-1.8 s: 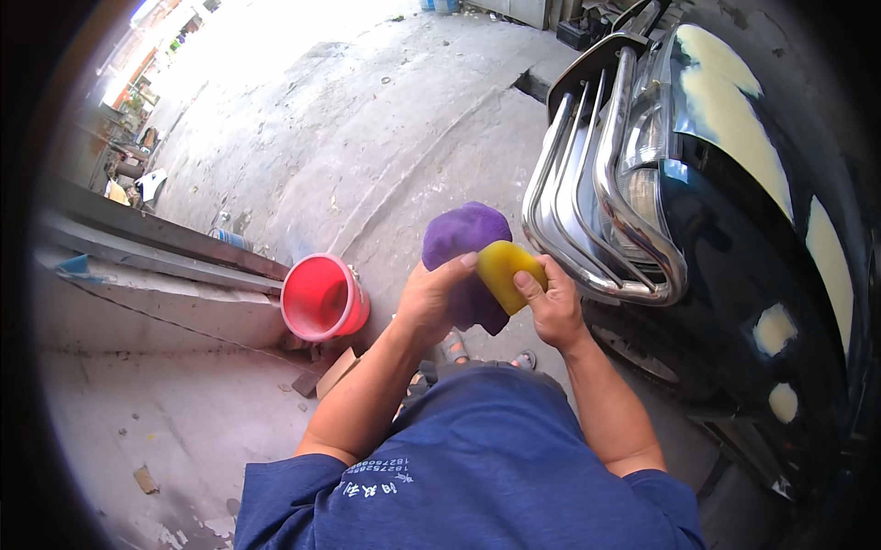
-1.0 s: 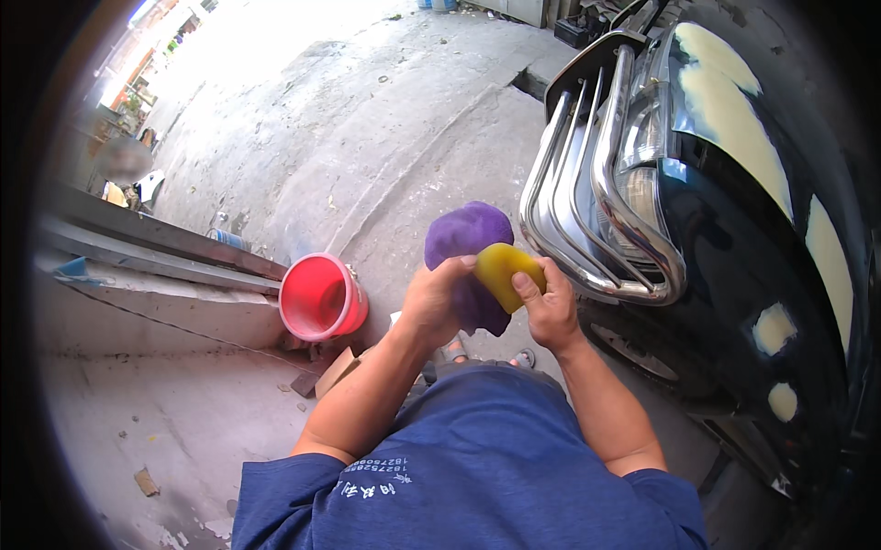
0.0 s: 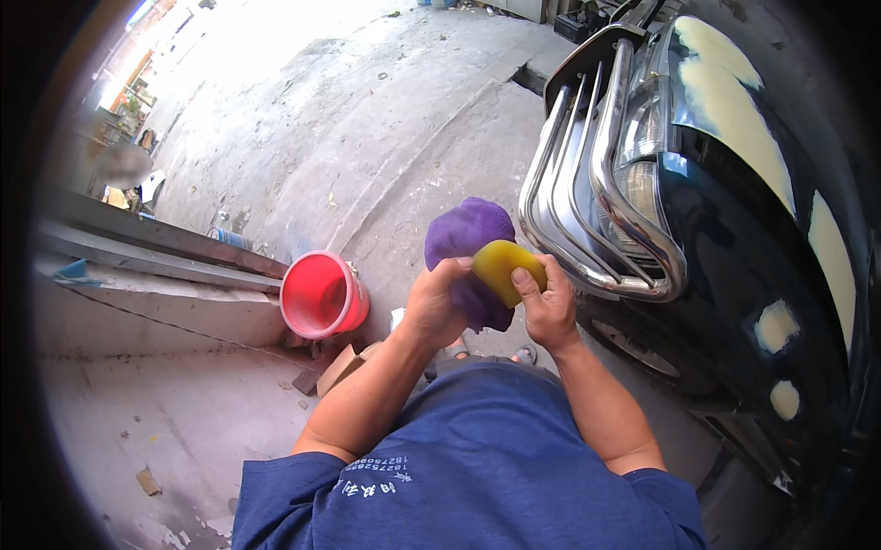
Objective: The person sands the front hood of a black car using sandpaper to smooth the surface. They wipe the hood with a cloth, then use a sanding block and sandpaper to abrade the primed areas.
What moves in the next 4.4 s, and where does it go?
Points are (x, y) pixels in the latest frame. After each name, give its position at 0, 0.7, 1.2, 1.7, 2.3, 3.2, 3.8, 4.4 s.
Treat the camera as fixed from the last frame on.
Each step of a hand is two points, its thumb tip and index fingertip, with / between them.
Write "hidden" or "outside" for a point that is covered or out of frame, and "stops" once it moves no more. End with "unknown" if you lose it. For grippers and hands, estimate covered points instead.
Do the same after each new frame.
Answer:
purple cloth: (467, 249) (464, 248) (466, 251) (467, 249) (459, 268) (464, 255) (472, 249) (532, 301)
yellow plastic spreader: (508, 269) (509, 274) (499, 278) (506, 272) (502, 272) (549, 277) (550, 237) (554, 396)
left hand: (463, 263)/(490, 261) (468, 261)/(488, 251) (467, 251)/(488, 251) (469, 256)/(488, 246) (449, 237)/(474, 242) (510, 273)/(512, 249) (487, 213)/(497, 208) (592, 347)/(584, 362)
right hand: (518, 271)/(519, 263) (518, 276)/(517, 269) (510, 280)/(510, 270) (515, 275)/(511, 268) (522, 288)/(514, 272) (540, 280)/(575, 240) (543, 251)/(560, 237) (549, 395)/(557, 390)

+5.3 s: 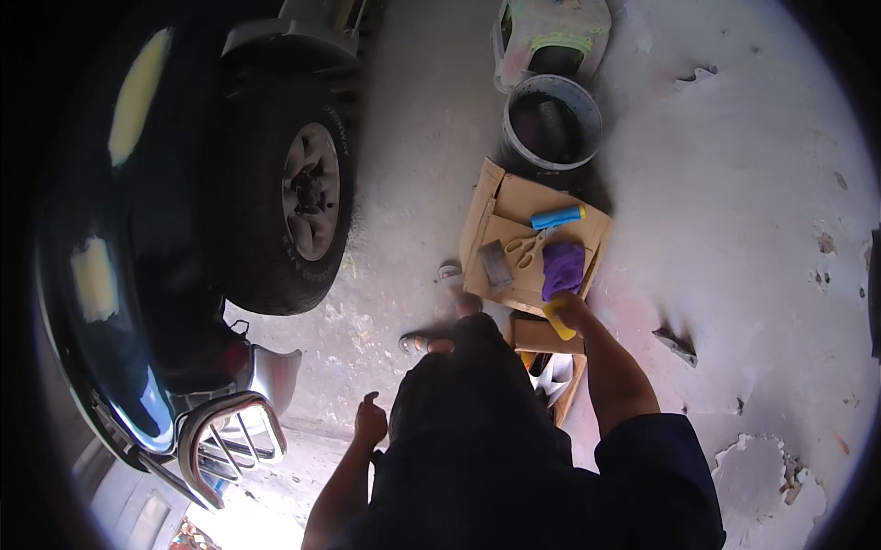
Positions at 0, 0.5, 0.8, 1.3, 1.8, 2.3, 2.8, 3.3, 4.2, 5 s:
yellow plastic spreader: (559, 319) (500, 311) (505, 312) (531, 324) (501, 314) (430, 292) (382, 374) (387, 399) (381, 441) (384, 390)
filler-stained metal scraper: (496, 264) (493, 261) (496, 262) (512, 283) (389, 376) (346, 388) (328, 422) (315, 437) (298, 456) (290, 415)
plain dark metal scraper: hidden hidden hidden hidden hidden hidden hidden hidden (272, 416) (245, 436)
left hand: (383, 405)/(377, 395) (426, 447)/(431, 435) (430, 435)/(420, 422) (429, 433)/(421, 423) (360, 355)/(386, 351) (348, 397)/(352, 396) (332, 406)/(339, 388) (335, 427)/(341, 415) (281, 422)/(266, 409) (248, 456)/(229, 435)
right hand: (552, 309)/(552, 301) (494, 287)/(515, 273) (499, 290)/(515, 274) (522, 296)/(527, 291) (424, 338)/(395, 335) (375, 335)/(343, 337) (339, 356)/(315, 351) (324, 395)/(335, 393) (328, 430)/(312, 409) (300, 384)/(262, 334)

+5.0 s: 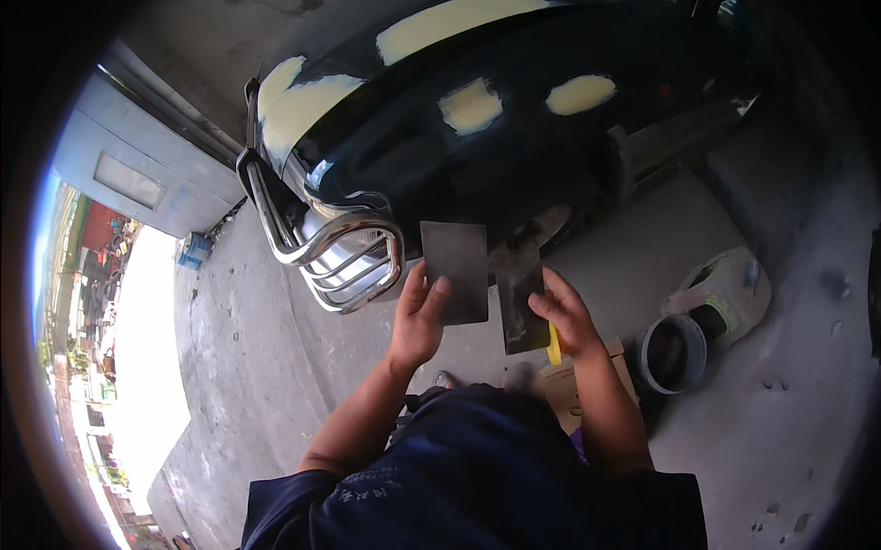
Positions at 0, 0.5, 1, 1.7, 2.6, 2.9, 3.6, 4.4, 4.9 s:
yellow plastic spreader: (553, 345) (547, 357) (508, 345) (530, 362) (537, 385) (534, 379) (516, 340) hidden hidden
filler-stained metal scraper: (522, 298) (526, 299) (502, 281) (503, 303) (489, 346) (490, 342) (381, 320) (301, 311) (308, 257)
plain dark metal scraper: (454, 272) (434, 262) (441, 265) (419, 322) (424, 364) (432, 360) (356, 347) (279, 349) (289, 304)
left hand: (438, 280)/(441, 259) (430, 273)/(426, 245) (441, 286)/(445, 256) (433, 281)/(443, 291) (450, 323)/(450, 324) (445, 316)/(450, 319) (359, 315)/(366, 329) (284, 302)/(288, 311) (285, 253)/(294, 259)
right hand: (536, 296)/(530, 262) (535, 308)/(534, 271) (517, 288)/(523, 246) (513, 319)/(535, 248) (504, 355)/(505, 292) (502, 343)/(502, 288) (505, 300)/(500, 314) (568, 384)/(572, 387) (594, 293)/(597, 298)

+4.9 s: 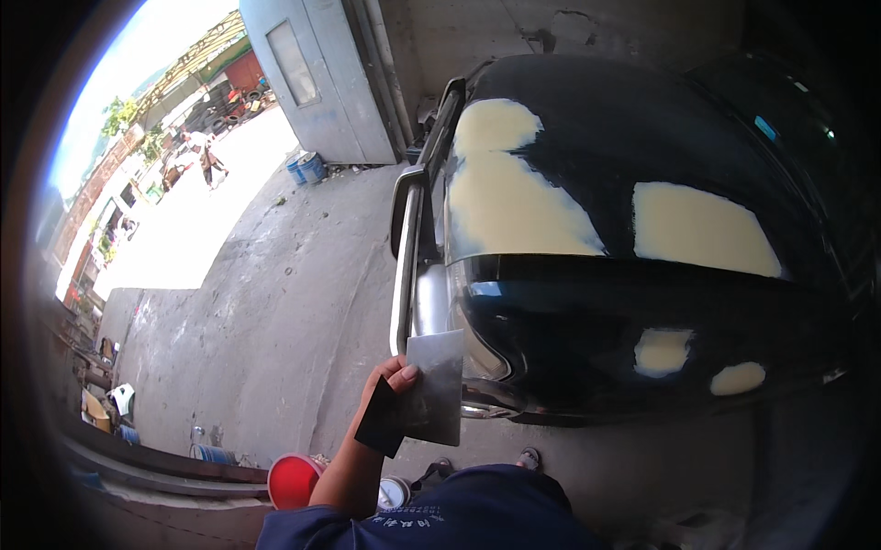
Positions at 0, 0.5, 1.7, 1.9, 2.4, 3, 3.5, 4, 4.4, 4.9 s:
filler-stained metal scraper: (432, 388) (433, 388) (389, 392) (389, 396) (393, 395) (606, 376) (605, 333) (614, 328) (637, 355) (661, 312)
plain dark metal scraper: (384, 418) (390, 431) (354, 431) (353, 434) (358, 436) (539, 461) (532, 330) (565, 323) (593, 349) (610, 329)
left hand: (412, 366)/(416, 374) (408, 369)/(417, 373) (364, 380)/(369, 385) (364, 384)/(369, 388) (371, 379)/(377, 384) (565, 394)/(550, 406) (520, 259)/(514, 273) (523, 241)/(532, 218) (560, 223)/(546, 177) (555, 320)/(566, 261)
right hand: (611, 507)/(610, 510) (621, 456)/(621, 460) (626, 518)/(622, 524) (622, 518)/(618, 524) (605, 514)/(607, 521) (616, 381)/(607, 364) (584, 363)/(592, 332) (569, 345)/(590, 315) (598, 375)/(621, 340) (624, 343)/(639, 315)

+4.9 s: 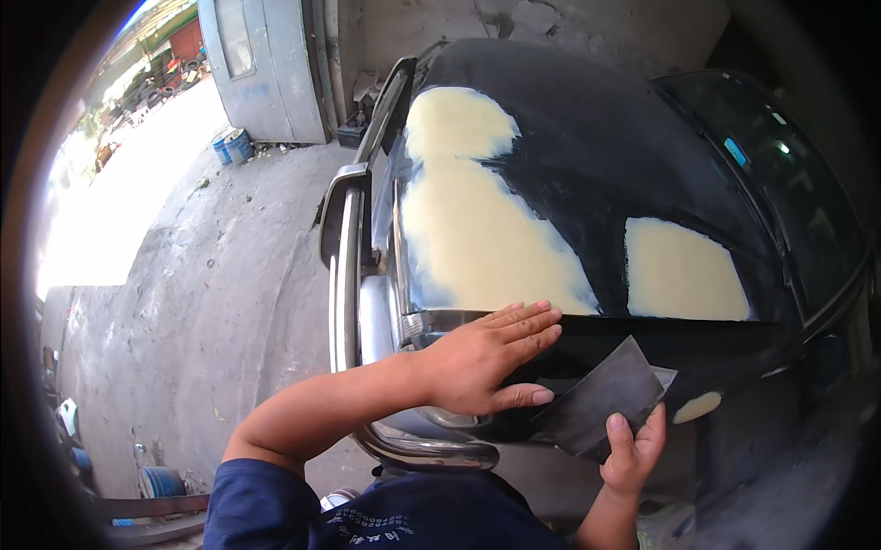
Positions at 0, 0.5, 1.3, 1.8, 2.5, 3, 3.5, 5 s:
filler-stained metal scraper: (655, 385) (625, 292) (526, 257) (520, 237) (521, 237) (502, 235) (491, 241) (406, 319)
plain dark metal scraper: (600, 399) (412, 354) (380, 369) (383, 370) (384, 374) (385, 373) (384, 374) (354, 366)
left hand: (544, 398)/(554, 320) (392, 360)/(400, 368) (361, 378)/(372, 372) (364, 379)/(377, 371) (366, 381)/(380, 373) (366, 380)/(380, 374) (365, 386)/(380, 377) (349, 297)/(354, 317)
right hand: (617, 418)/(630, 383) (618, 312)/(616, 292) (552, 262)/(533, 242) (553, 249)/(529, 232) (552, 251)/(527, 232) (532, 244)/(506, 226) (517, 248)/(497, 231) (411, 313)/(408, 267)

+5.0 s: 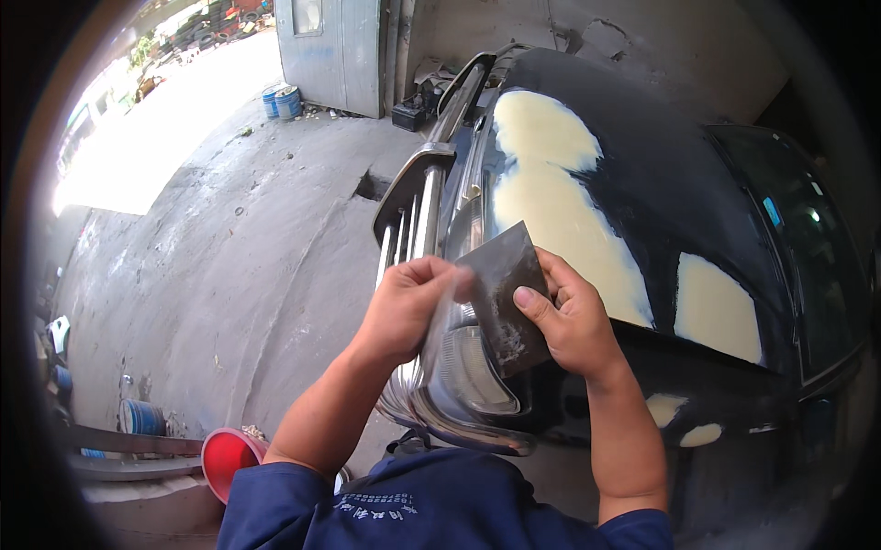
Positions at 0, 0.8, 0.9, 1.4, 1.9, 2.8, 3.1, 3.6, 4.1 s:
filler-stained metal scraper: (507, 298) (367, 298) (373, 294) (360, 292) (405, 298) (392, 295) (392, 295) (431, 286) (458, 296)
plain dark metal scraper: (440, 334) (305, 360) (310, 360) (293, 357) (327, 355) (319, 352) (319, 344) (349, 329) (371, 342)
left hand: (452, 266)/(450, 287) (319, 281)/(325, 287) (318, 277)/(324, 281) (312, 269)/(321, 271) (357, 269)/(363, 281) (344, 270)/(349, 284) (349, 266)/(356, 275) (388, 252)/(393, 264) (414, 259)/(419, 268)
right hand: (518, 293)/(515, 251) (540, 224)/(576, 204) (434, 267)/(449, 215) (476, 270)/(497, 220) (566, 286)/(604, 244) (468, 247)/(498, 204) (524, 248)/(563, 204) (498, 342)/(523, 279) (541, 266)/(595, 232)

